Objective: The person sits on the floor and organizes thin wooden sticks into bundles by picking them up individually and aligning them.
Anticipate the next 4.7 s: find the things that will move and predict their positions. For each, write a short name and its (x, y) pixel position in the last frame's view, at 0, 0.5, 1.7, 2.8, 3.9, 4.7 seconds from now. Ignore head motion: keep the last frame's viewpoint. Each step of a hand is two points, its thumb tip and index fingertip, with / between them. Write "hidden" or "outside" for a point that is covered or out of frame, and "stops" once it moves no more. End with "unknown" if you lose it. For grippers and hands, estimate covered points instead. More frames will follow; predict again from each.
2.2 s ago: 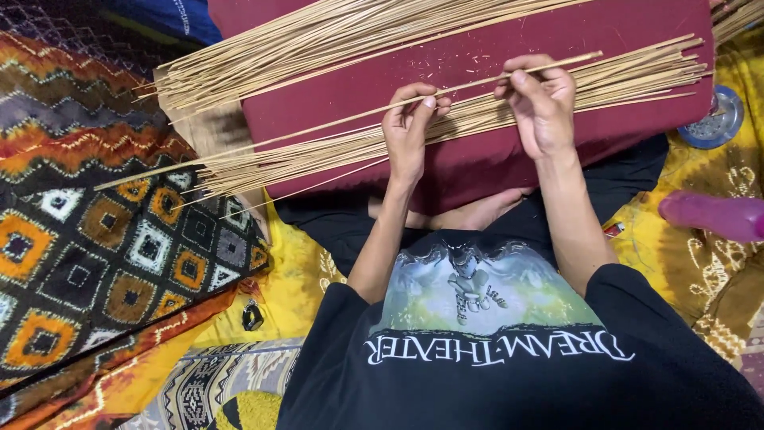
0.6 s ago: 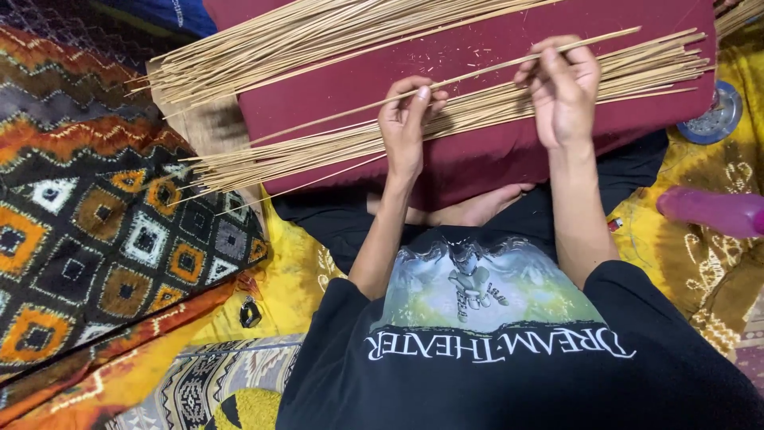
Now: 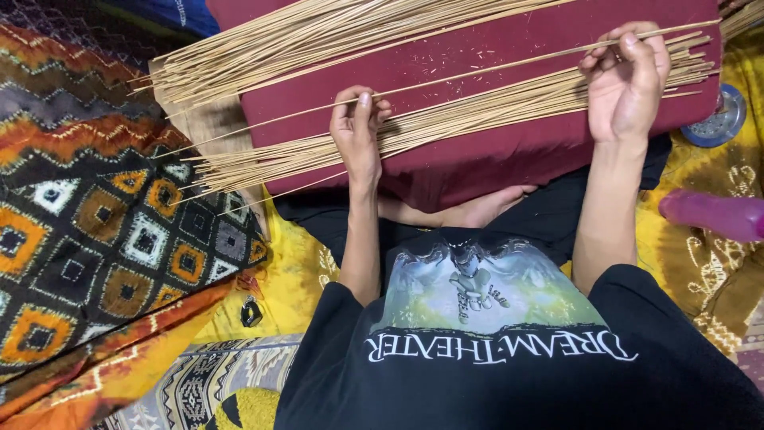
thin wooden stick: (436, 81) (450, 90) (451, 88) (452, 90) (478, 77) (517, 66)
left hand: (366, 97)/(369, 91) (398, 106)/(401, 96) (437, 102)/(438, 91) (427, 104)/(427, 97) (361, 106)/(364, 99) (311, 114)/(316, 104)
right hand: (627, 38)/(626, 35) (541, 66)/(540, 62) (534, 68)/(532, 61) (537, 70)/(535, 63) (613, 42)/(614, 36) (619, 43)/(617, 40)

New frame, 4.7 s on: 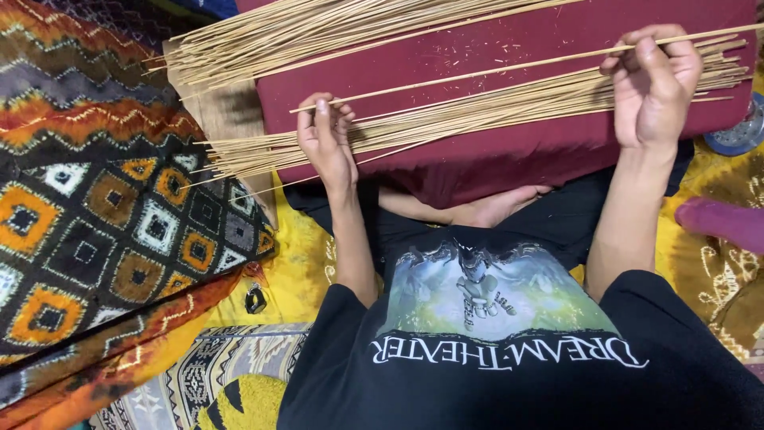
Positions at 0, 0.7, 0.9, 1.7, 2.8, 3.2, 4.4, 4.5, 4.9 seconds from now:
thin wooden stick: (537, 62) (591, 73) (599, 74) (534, 74) (490, 83) (480, 87) (457, 94) stops
left hand: (323, 104)/(328, 93) (404, 105)/(416, 96) (408, 108)/(422, 99) (304, 125)/(305, 117) (361, 107)/(363, 99) (347, 109)/(348, 101) (335, 114)/(338, 108) stops
right hand: (645, 42)/(643, 39) (495, 92)/(492, 82) (487, 97)/(484, 88) (654, 56)/(653, 49) (624, 64)/(619, 57) (648, 60)/(630, 60) (671, 61)/(623, 68) stops

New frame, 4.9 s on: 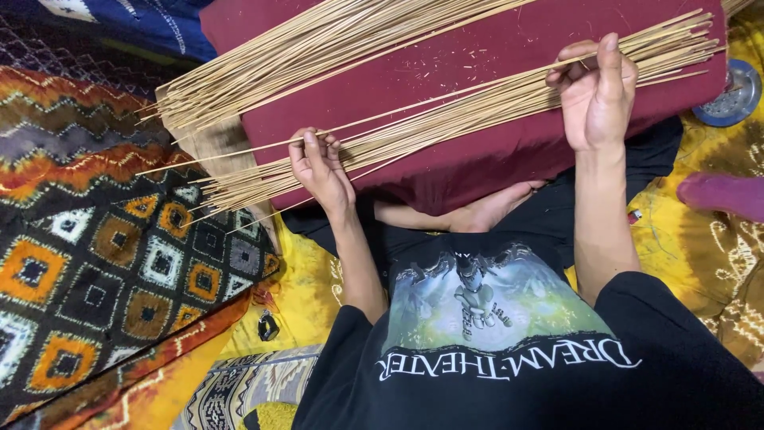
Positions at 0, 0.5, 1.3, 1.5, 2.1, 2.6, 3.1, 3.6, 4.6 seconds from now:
thin wooden stick: (418, 103) (417, 106) (411, 114) (416, 109) (421, 103) (364, 128) (350, 134) (364, 150) (337, 170)
left hand: (308, 136)/(311, 130) (308, 138)/(312, 131) (381, 127)/(382, 120) (379, 125)/(381, 116) (381, 120)/(381, 112) (414, 110)/(416, 103) (427, 116)/(425, 101) (431, 126)/(433, 115) (443, 128)/(445, 118)
right hand: (617, 43)/(577, 56) (608, 48)/(569, 62) (540, 67)/(515, 71) (538, 73)/(528, 79) (575, 59)/(571, 50) (539, 64)/(538, 58) (551, 60)/(537, 74) (524, 97)/(525, 87) (538, 83)/(538, 79)

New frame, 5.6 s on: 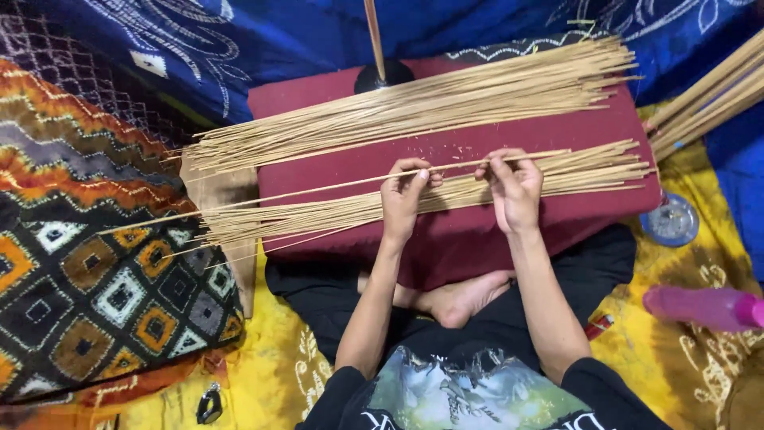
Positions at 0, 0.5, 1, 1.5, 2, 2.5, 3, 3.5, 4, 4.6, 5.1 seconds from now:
thin wooden stick: (332, 186) (344, 189) (368, 192) (376, 191) (380, 190) (381, 193) (348, 200) (351, 186) (333, 196) (346, 189) (356, 187)
left hand: (426, 170)/(427, 165) (420, 176)/(422, 170) (439, 178)/(439, 172) (429, 178)/(429, 171) (423, 180)/(424, 171) (434, 182)/(436, 173) (438, 183)/(439, 175) (422, 170)/(422, 162) (424, 175)/(424, 168) stops
right hand: (495, 158)/(493, 157) (486, 168)/(486, 158) (485, 170)/(487, 157) (530, 152)/(530, 147) (514, 166)/(516, 148) (510, 172)/(516, 158) (507, 162)/(508, 158) (547, 153)/(573, 140) (489, 156)/(486, 156) (576, 148)/(574, 158) (483, 166)/(482, 162)

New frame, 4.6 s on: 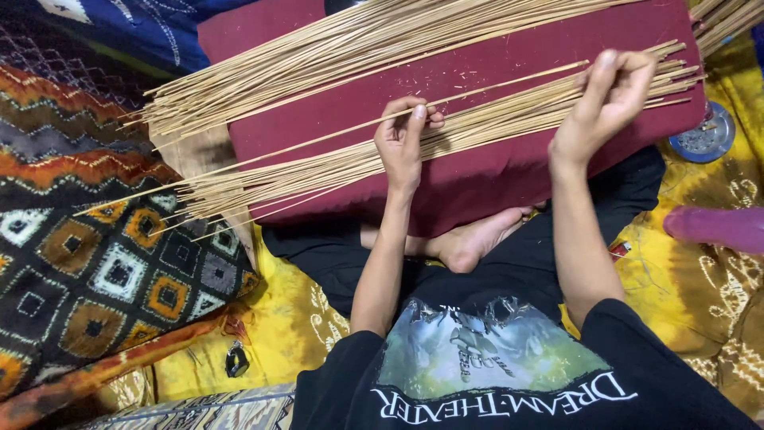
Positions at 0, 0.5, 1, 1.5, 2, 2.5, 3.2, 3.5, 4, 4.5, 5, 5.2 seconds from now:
thin wooden stick: (331, 135) (343, 131) (409, 106) (468, 107) (453, 85) (451, 118) hidden hidden hidden hidden hidden hidden
bundle of thin wooden sticks: (446, 135) (446, 135) (446, 135) (446, 135) (446, 135) (446, 135) (441, 137) (446, 166) (465, 175) (448, 128) (447, 137) (446, 135)
left hand: (422, 111)/(422, 101) (422, 115)/(421, 104) (291, 132)/(290, 125) (200, 172)/(163, 169) (192, 181)/(152, 184) (186, 183)/(175, 174) (394, 187)/(351, 124) (369, 196)/(366, 172) (361, 201)/(360, 182) (371, 166)/(349, 136) (369, 166)/(353, 145) (366, 165)/(353, 147)
right hand: (612, 56)/(608, 70) (492, 91)/(490, 86) (624, 62)/(617, 66) (660, 67)/(721, 42) (684, 69)/(750, 61) (713, 75)/(721, 64) (494, 163)/(503, 91) (492, 165)/(493, 129) (547, 152)/(536, 142) (512, 130)/(513, 90) (523, 133)/(516, 105) (525, 113)/(521, 99)

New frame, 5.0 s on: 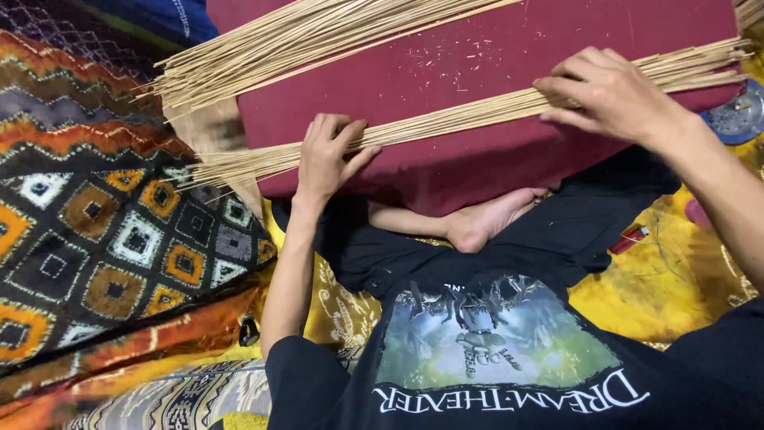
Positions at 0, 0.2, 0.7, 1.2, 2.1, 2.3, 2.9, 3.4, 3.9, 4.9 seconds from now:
bundle of thin wooden sticks: (463, 117) (461, 115) (427, 103) stops
thin wooden stick: hidden hidden (401, 15) (374, 31) (343, 37) (333, 39) (272, 61) (260, 67) (265, 63) (287, 60)
left hand: (379, 145)/(363, 122) (376, 144)/(363, 125) (367, 54)/(377, 65) (413, 41)/(414, 42) (283, 53)/(296, 44) (286, 49)/(300, 41) (386, 26)/(387, 20) (380, 32)/(382, 25) stops
right hand: (547, 115)/(541, 83) (551, 93)/(547, 77) (490, 9)/outside (469, 11)/(469, 4) outside outside outside outside outside outside

